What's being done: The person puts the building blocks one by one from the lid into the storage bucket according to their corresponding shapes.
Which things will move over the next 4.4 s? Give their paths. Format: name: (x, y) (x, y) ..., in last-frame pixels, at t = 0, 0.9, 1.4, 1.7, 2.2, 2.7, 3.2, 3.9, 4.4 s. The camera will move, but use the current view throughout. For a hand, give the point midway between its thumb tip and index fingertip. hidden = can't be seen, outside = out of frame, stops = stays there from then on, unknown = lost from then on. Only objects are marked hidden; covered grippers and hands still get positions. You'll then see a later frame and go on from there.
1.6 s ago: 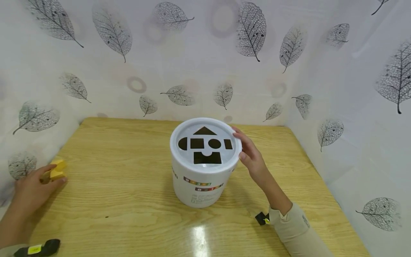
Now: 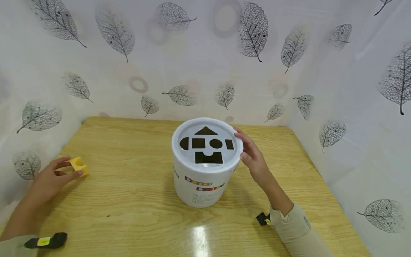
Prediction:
yellow arch block: (79, 167) (97, 172) (108, 176) (114, 171) (134, 159) (150, 149) (190, 150) (211, 156) (208, 154)
left hand: (75, 164) (94, 170) (100, 173) (106, 168) (124, 157) (141, 145) (180, 148) (202, 153) (199, 155)

